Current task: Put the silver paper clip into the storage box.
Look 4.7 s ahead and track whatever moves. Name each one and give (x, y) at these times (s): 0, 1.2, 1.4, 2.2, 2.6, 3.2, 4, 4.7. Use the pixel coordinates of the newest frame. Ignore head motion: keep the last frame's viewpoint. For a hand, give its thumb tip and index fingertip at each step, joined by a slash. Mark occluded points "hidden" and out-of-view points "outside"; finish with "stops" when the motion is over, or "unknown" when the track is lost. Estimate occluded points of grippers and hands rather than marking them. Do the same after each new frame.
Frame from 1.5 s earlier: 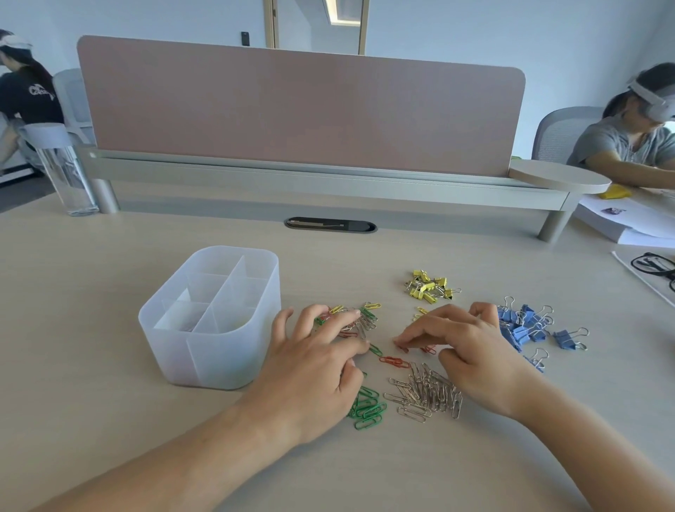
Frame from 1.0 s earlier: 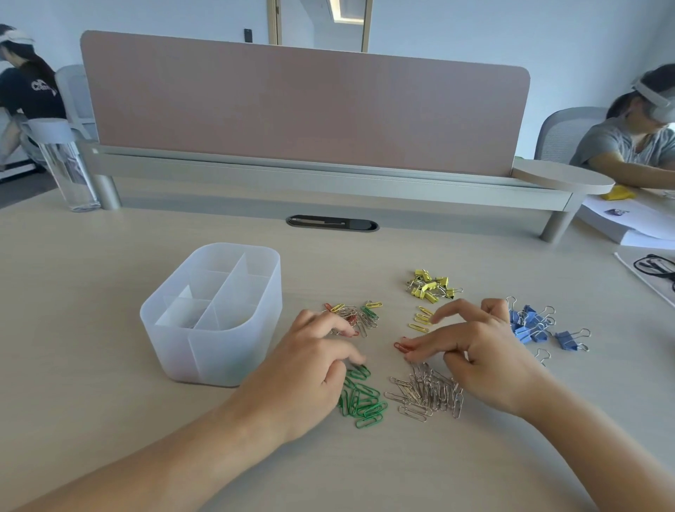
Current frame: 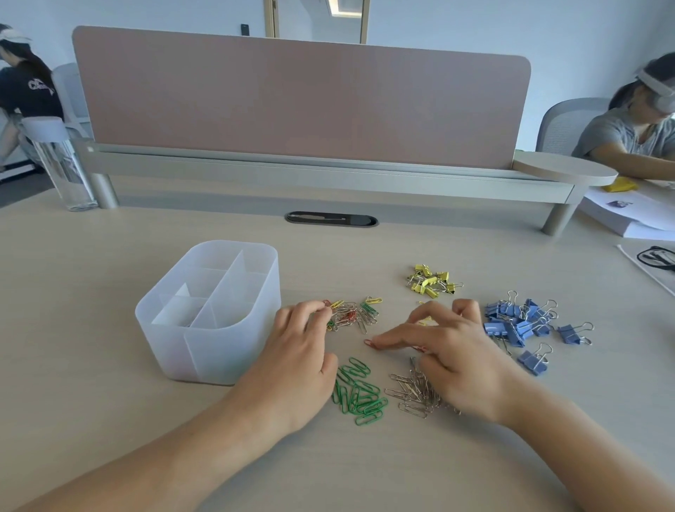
left hand: (324, 339)/(333, 295) (338, 348)/(361, 308) (338, 348)/(351, 301) (336, 349)/(358, 306) (337, 351)/(367, 311) (340, 355)/(361, 306) (342, 351)/(364, 318) (372, 384)/(415, 358)
right hand: (428, 348)/(372, 336) (428, 339)/(375, 331) (418, 347)/(367, 315) (440, 351)/(384, 347) (430, 338)/(382, 327) (411, 350)/(359, 324) (430, 348)/(380, 353) (460, 341)/(413, 343)

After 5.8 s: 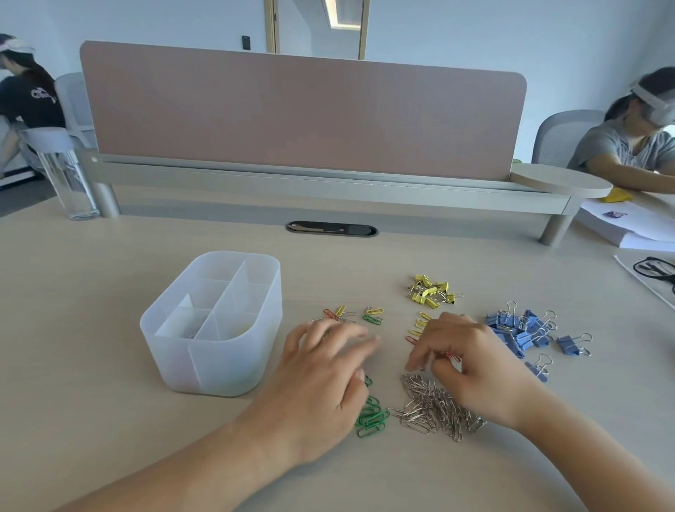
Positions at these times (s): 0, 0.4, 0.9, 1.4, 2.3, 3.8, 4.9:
left hand: (358, 366)/(380, 337) (330, 335)/(327, 291) (334, 338)/(345, 293) (340, 362)/(371, 332) (330, 355)/(358, 341) (340, 363)/(365, 327) (337, 365)/(364, 342)
right hand: (436, 359)/(408, 373) (424, 355)/(378, 340) (413, 360)/(361, 326) (423, 354)/(370, 333) (443, 357)/(387, 343) (426, 357)/(374, 340) (444, 356)/(400, 369)

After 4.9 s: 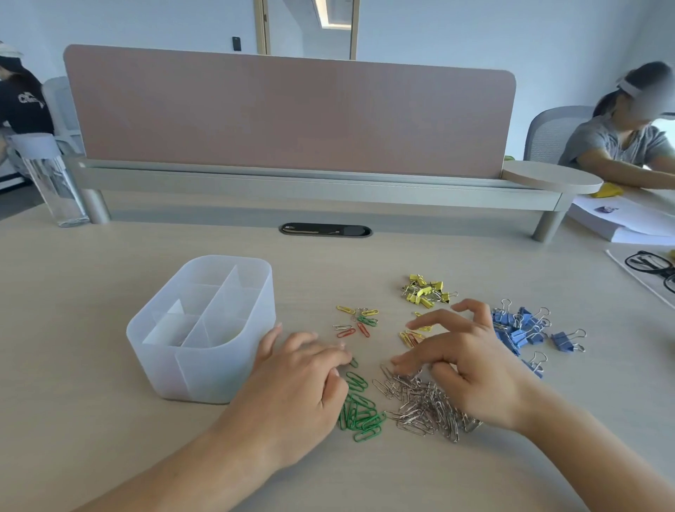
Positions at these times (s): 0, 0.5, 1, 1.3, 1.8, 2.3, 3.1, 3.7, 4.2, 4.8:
left hand: (332, 369)/(359, 345) (354, 370)/(358, 381) (342, 350)/(346, 309) (338, 347)/(352, 315) (332, 326)/(338, 296) (350, 311)/(361, 299) (375, 319)/(391, 298) (373, 308)/(392, 294) (385, 325)/(407, 317) (398, 345)/(426, 331)
right hand: (439, 357)/(396, 370) (456, 336)/(407, 327) (444, 340)/(406, 340) (439, 337)/(395, 323) (444, 333)/(407, 313) (442, 331)/(406, 314) (439, 330)/(404, 309) (428, 334)/(391, 309) (471, 324)/(431, 320) (485, 323)/(444, 330)

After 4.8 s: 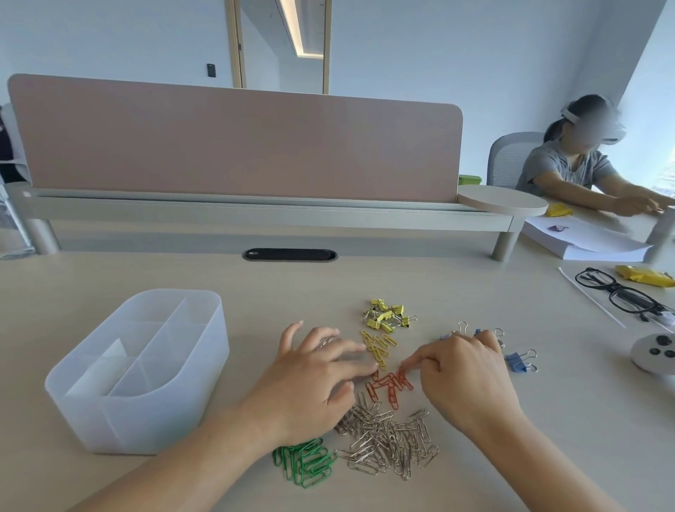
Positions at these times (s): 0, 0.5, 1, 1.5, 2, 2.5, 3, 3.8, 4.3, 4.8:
bunch of red paper clips: (388, 386) (388, 386) (381, 394) (377, 387) (362, 382) stops
left hand: (349, 378)/(381, 360) (352, 385)/(369, 399) (358, 397)/(386, 408) (351, 384)/(374, 397) (333, 347)/(354, 348) (285, 362)/(325, 340) (277, 358)/(311, 351) (280, 386)/(320, 371) (298, 373)/(335, 336) (280, 362)/(309, 378)
right hand: (435, 351)/(398, 359) (394, 381)/(399, 376) (380, 380)/(384, 384) (379, 401)/(383, 382) (386, 363)/(385, 366) (378, 379)/(339, 342) (384, 381)/(339, 353) (390, 371)/(348, 347) (379, 374)/(346, 349) (373, 381)/(339, 355)

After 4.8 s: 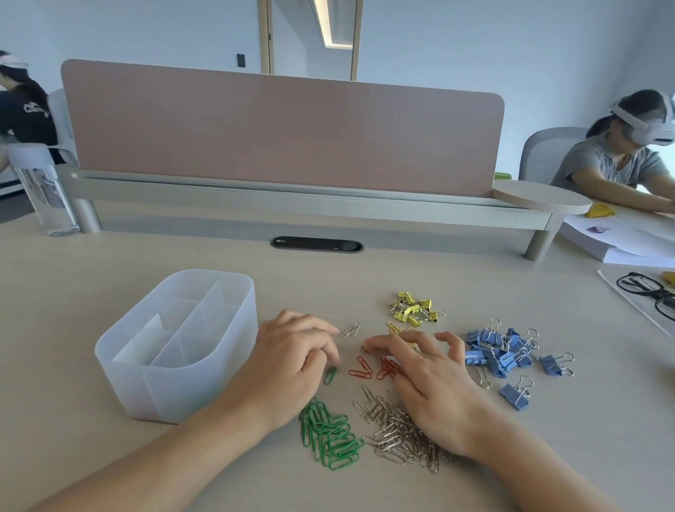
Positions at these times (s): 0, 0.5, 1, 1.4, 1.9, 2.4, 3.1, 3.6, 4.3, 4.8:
bunch of red paper clips: (384, 368) (384, 368) (384, 368) (384, 368) (384, 368) (384, 368) (393, 372) (392, 370) (400, 370) (398, 364)
left hand: (311, 346)/(338, 364) (309, 364)/(333, 370) (323, 367)/(363, 363) (322, 341)/(353, 312) (323, 353)/(369, 340) (308, 389)/(358, 402) (383, 368)/(399, 343) (387, 370)/(403, 350) (401, 365)/(405, 353) (397, 370)/(402, 358)
right hand: (403, 371)/(368, 343) (401, 376)/(349, 368) (413, 368)/(369, 365) (431, 352)/(387, 346) (445, 373)/(388, 354) (442, 360)/(400, 359) (399, 389)/(402, 365) (403, 372)/(405, 356) (402, 377)/(401, 356) (398, 375)/(399, 357)

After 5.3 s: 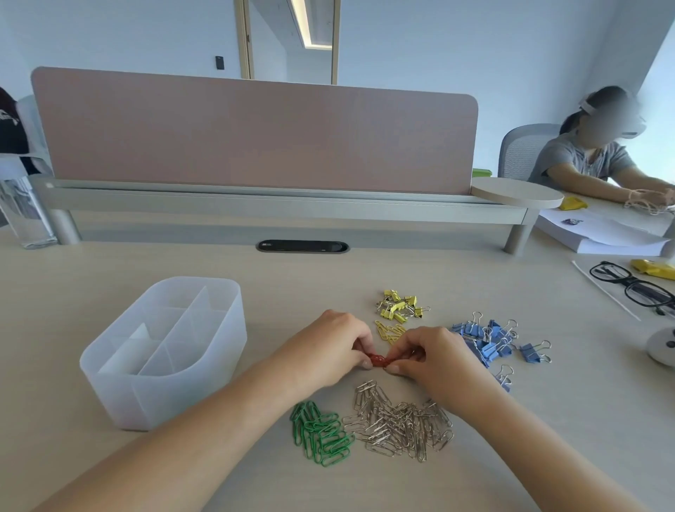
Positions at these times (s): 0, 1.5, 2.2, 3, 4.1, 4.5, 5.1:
bunch of red paper clips: (377, 361) (285, 295) hidden hidden hidden hidden hidden
small bunch of red paper clips: (385, 362) (320, 292) (136, 331) (119, 352) hidden hidden hidden
bunch of green paper clips: (321, 434) (321, 434) (321, 434) (321, 434) (321, 434) (324, 438) (330, 420)
left hand: (372, 360)/(376, 352) (290, 292)/(287, 297) (125, 356)/(133, 355) (77, 344)/(105, 351) (324, 374)/(318, 375) (334, 413)/(326, 404) (338, 413)/(340, 399)
right hand: (386, 368)/(385, 362) (326, 297)/(330, 301) (141, 339)/(150, 343) (110, 339)/(105, 347) (388, 380)/(406, 381) (395, 390)/(395, 386) (397, 389)/(398, 385)

